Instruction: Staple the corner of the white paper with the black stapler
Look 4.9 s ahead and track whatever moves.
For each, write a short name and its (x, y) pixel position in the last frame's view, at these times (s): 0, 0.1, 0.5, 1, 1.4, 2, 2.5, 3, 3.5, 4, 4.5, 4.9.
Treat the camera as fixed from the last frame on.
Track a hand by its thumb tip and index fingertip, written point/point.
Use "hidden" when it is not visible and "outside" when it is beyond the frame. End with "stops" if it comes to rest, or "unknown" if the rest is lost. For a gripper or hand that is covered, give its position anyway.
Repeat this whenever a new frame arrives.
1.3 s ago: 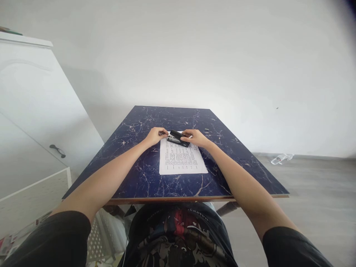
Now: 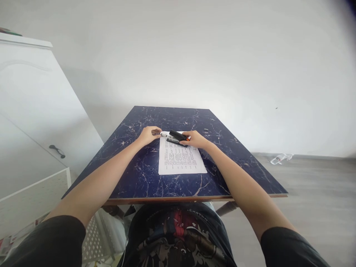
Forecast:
left hand: (162, 137)/(162, 133) (161, 137)/(161, 132) (168, 137)/(164, 132) (166, 138)/(167, 136) (166, 138)/(169, 137) (165, 137)/(166, 136) (166, 131)/(167, 130) (160, 126)/(160, 124) (167, 137)/(170, 136) (166, 138)/(169, 136) (164, 139)/(166, 135) (169, 145)/(170, 134)

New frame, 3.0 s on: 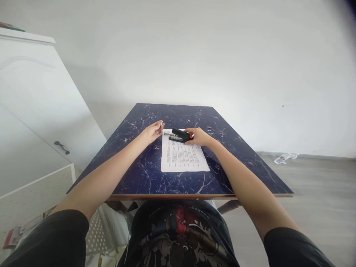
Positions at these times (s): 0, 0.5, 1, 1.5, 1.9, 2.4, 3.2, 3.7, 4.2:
black stapler with orange button: (181, 136) (180, 135) (181, 136) (181, 136) (181, 136) (181, 135) (209, 138) (220, 140) (221, 140)
white printed paper sheets: (184, 151) (184, 151) (184, 151) (184, 151) (184, 151) (184, 151) (215, 153) (223, 155) (224, 155)
left hand: (162, 123)/(162, 121) (169, 134)/(172, 134) (168, 136)/(172, 134) (167, 136)/(168, 132) (172, 142)/(172, 131) (170, 137)/(173, 129) (157, 132)/(151, 129) (156, 133)/(151, 129) (169, 136)/(169, 129)
right hand: (186, 144)/(182, 134) (186, 143)/(182, 135) (186, 143)/(182, 136) (186, 143)/(182, 135) (186, 144)/(182, 133) (184, 142)/(181, 134) (216, 145)/(210, 140) (222, 143)/(219, 134) (174, 138)/(174, 139)

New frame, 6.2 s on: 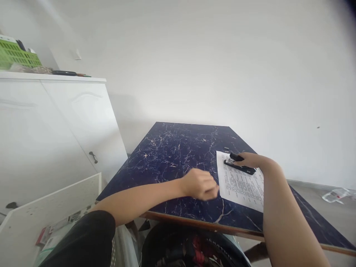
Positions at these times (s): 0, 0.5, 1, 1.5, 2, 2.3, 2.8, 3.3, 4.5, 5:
black stapler with orange button: (240, 163) (184, 155) (160, 149) (161, 150) (161, 150) (161, 150) (161, 150) (160, 149) (180, 156) (214, 149)
white printed paper sheets: (243, 180) (185, 172) (158, 162) (158, 163) (158, 163) (158, 163) (158, 163) (158, 163) (180, 173) (180, 172)
small strip of metal staples: (226, 148) (224, 148) (223, 148) (222, 147) (179, 138) (164, 135) hidden hidden (166, 140) (166, 140)
left hand: (215, 190)/(205, 192) (237, 255)/(222, 236) (231, 243)/(224, 239) (236, 242)/(224, 230) (228, 211)/(213, 208) (161, 132)/(156, 142) (143, 141)/(145, 142) (144, 142)/(143, 141) (168, 150)/(168, 147) (172, 149)/(168, 145)
right hand: (231, 165)/(234, 162) (179, 157)/(183, 155) (152, 151)/(156, 145) (225, 150)/(222, 147) (181, 141)/(179, 139) (167, 139)/(164, 137) (171, 140)/(170, 142) (160, 153)/(160, 147) (180, 157)/(176, 150) (216, 150)/(211, 145)

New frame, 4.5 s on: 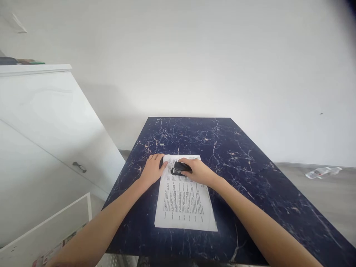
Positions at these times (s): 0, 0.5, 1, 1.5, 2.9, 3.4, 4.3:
black stapler with orange button: (182, 169) (220, 156) (214, 158) (213, 160) (209, 159) (208, 159) (207, 161)
white printed paper sheets: (184, 190) (183, 187) (182, 186) (186, 189) (193, 193) (195, 194) (195, 194)
left hand: (167, 162)/(167, 157) (171, 159)/(166, 153) (170, 156)/(171, 152) (174, 157)/(176, 155) (180, 164)/(182, 160) (182, 165)/(183, 160) (182, 166)/(183, 161)
right hand: (183, 172)/(177, 163) (224, 158)/(217, 151) (216, 160)/(210, 153) (213, 162)/(207, 157) (209, 153)/(209, 161) stops

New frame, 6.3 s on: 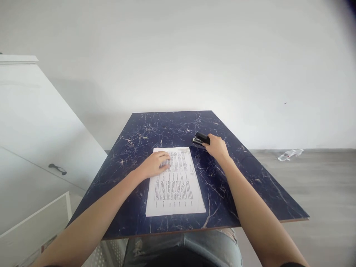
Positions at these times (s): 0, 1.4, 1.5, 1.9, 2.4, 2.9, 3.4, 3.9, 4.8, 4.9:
black stapler with orange button: (202, 140) (178, 152) (177, 152) (178, 152) (177, 152) (178, 151) (171, 151) (171, 153) (178, 147) (180, 145)
white printed paper sheets: (174, 179) (178, 170) stops
left hand: (169, 166)/(173, 161) (167, 160)/(165, 148) (167, 161)/(165, 149) (167, 162)/(165, 149) (163, 156)/(166, 153) (160, 154)/(161, 152) (151, 143)/(160, 146) (153, 146)/(157, 146) (154, 146)/(154, 146) (153, 145)/(153, 144)
right hand: (205, 143)/(206, 141) (187, 146)/(183, 147) (186, 146)/(183, 147) (184, 146)/(183, 146) (182, 156)/(181, 150) (182, 155)/(182, 151) (180, 154)/(173, 154) (175, 163)/(167, 165) (185, 149)/(181, 143) (183, 149)/(183, 145)

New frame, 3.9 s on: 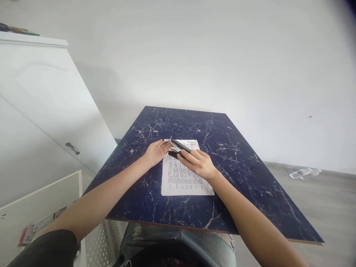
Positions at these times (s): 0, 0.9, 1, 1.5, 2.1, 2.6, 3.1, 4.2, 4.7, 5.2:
black stapler with orange button: (181, 149) (188, 145) (190, 143) (185, 151) stops
left hand: (163, 139)/(168, 140) (164, 140)/(164, 140) (164, 139)/(163, 138) (175, 149)/(179, 146) (182, 154)/(178, 152) (150, 135)/(150, 135) (154, 139)/(157, 133) (155, 140)/(158, 135) (156, 139)/(158, 139) (163, 137)/(164, 137)
right hand: (184, 160)/(176, 160) (195, 147)/(192, 141) (193, 148)/(194, 143) (186, 156)/(188, 150) (183, 158)/(175, 157) (222, 143)/(223, 144) (224, 143)/(225, 143) (224, 144)/(223, 144) (226, 142)/(224, 143) (199, 143)/(196, 143)

